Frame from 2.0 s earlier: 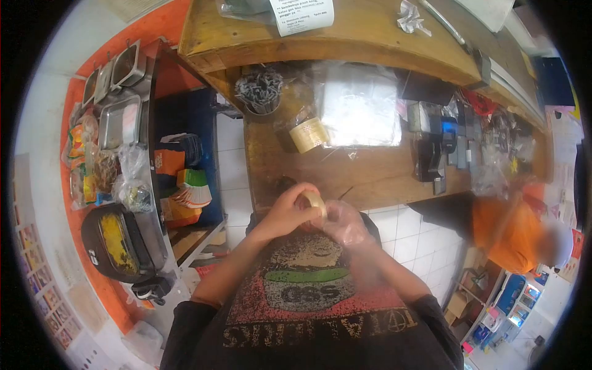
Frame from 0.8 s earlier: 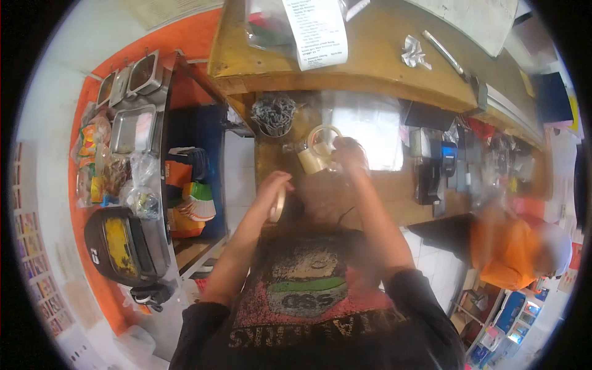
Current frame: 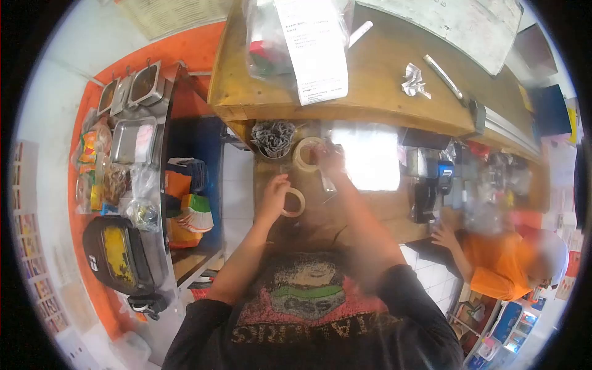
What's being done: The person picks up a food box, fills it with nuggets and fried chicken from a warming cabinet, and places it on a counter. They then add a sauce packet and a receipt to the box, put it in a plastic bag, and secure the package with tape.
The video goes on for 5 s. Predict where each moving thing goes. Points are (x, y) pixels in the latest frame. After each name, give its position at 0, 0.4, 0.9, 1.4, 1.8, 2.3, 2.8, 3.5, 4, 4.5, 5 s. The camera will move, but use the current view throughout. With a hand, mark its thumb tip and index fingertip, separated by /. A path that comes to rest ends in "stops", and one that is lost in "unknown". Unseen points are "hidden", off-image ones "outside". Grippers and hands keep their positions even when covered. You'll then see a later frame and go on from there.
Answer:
narrow clear tape roll: (291, 202) (292, 197) (313, 214) (312, 220) (312, 213) (317, 214) (306, 215) (300, 216) (304, 216) (271, 233) (259, 226)
left hand: (286, 184)/(285, 176) (274, 196)/(278, 185) (304, 241)/(301, 211) (294, 245)/(304, 222) (281, 215)/(296, 201) (303, 243)/(303, 229) (307, 245)/(304, 233) (297, 243)/(301, 237) (300, 248)/(298, 236) (273, 239)/(280, 224) (273, 227)/(279, 224)
right hand: (318, 146)/(327, 142) (332, 168)/(337, 164) (321, 202)/(318, 185) (331, 211)/(329, 187) (330, 225)/(325, 190) (314, 248)/(337, 185) (311, 254)/(316, 221) (313, 254)/(317, 237) (309, 254)/(313, 232) (302, 255)/(305, 239) (288, 247)/(287, 239)

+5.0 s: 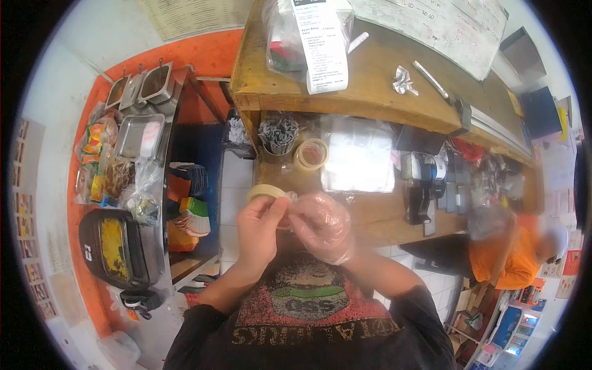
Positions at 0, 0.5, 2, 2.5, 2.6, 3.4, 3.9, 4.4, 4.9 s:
narrow clear tape roll: (268, 198) (273, 199) (280, 208) (284, 217) (284, 218) (285, 222) (285, 224) (295, 218) (292, 230)
left hand: (281, 201)/(286, 200) (283, 198)/(288, 202) (283, 200)/(289, 203) (291, 204)/(294, 210) (291, 206)/(294, 212) (290, 206)/(291, 214) (289, 209)/(293, 217) (302, 232)/(294, 221) (291, 227)/(290, 221)
right hand: (294, 217)/(294, 208) (293, 212)/(295, 206) (297, 215)/(299, 207) (305, 215)/(305, 213) (304, 212)/(303, 210) (312, 215)/(308, 200) (302, 219)/(303, 215) (305, 222)/(305, 219) (309, 220)/(309, 221)

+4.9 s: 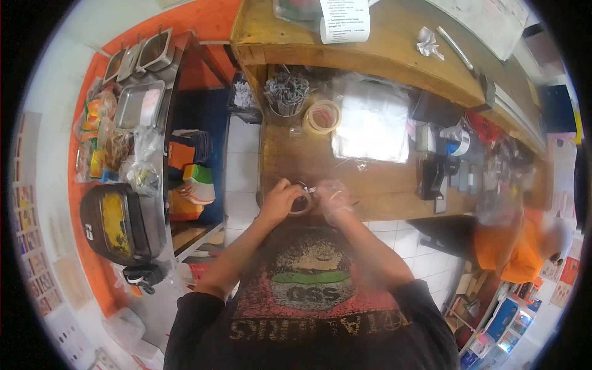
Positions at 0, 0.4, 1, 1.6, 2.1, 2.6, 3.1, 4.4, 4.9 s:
narrow clear tape roll: (300, 198) (302, 194) (300, 194) (301, 194) (301, 189) (309, 181) (320, 172) (419, 202) (441, 177)
black tape dispenser core: (300, 203) (301, 194) (301, 194) (303, 193) (302, 190) (309, 183) (324, 174) (434, 210) hidden
left hand: (299, 194)/(298, 188) (299, 184)/(301, 177) (298, 184)/(297, 178) (299, 185)/(296, 183) (297, 176)/(293, 176) (299, 161)/(305, 165) (310, 180)/(316, 175) (431, 207)/(436, 198) (453, 174)/(460, 179)
right hand: (318, 188)/(317, 189) (325, 179)/(324, 186) (313, 187)/(315, 189) (312, 179)/(315, 181) (314, 169)/(317, 168) (328, 156)/(327, 159) (350, 150)/(346, 152) (450, 197)/(446, 198) (457, 194)/(450, 194)

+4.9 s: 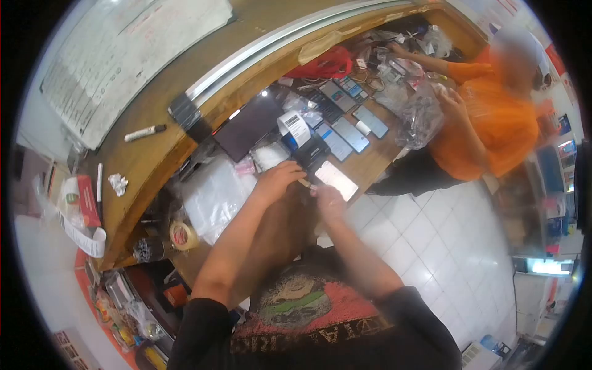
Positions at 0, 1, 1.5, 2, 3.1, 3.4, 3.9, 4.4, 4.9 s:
white printed receipt: (294, 128) (294, 128) (294, 128) (294, 128) (309, 128) (302, 170) (303, 178) (288, 206) (274, 257)
small strip of tape: hidden hidden (333, 207) (321, 207) (272, 218) (273, 215) (226, 249) (158, 279) hidden
left hand: (289, 181)/(303, 174) (303, 188)/(310, 164) (305, 186)/(302, 158) (322, 206)/(322, 209) (272, 213)/(272, 210) (269, 214)/(270, 207) (223, 256)/(225, 253) (151, 277)/(153, 276) (115, 248)/(118, 252)
right hand: (317, 188)/(314, 194) (320, 187)/(315, 194) (338, 208)/(335, 210) (323, 209)/(324, 211) (312, 138)/(319, 129) (300, 189)/(301, 181) (301, 197)/(305, 188) (288, 226)/(292, 215) (266, 276)/(275, 269)

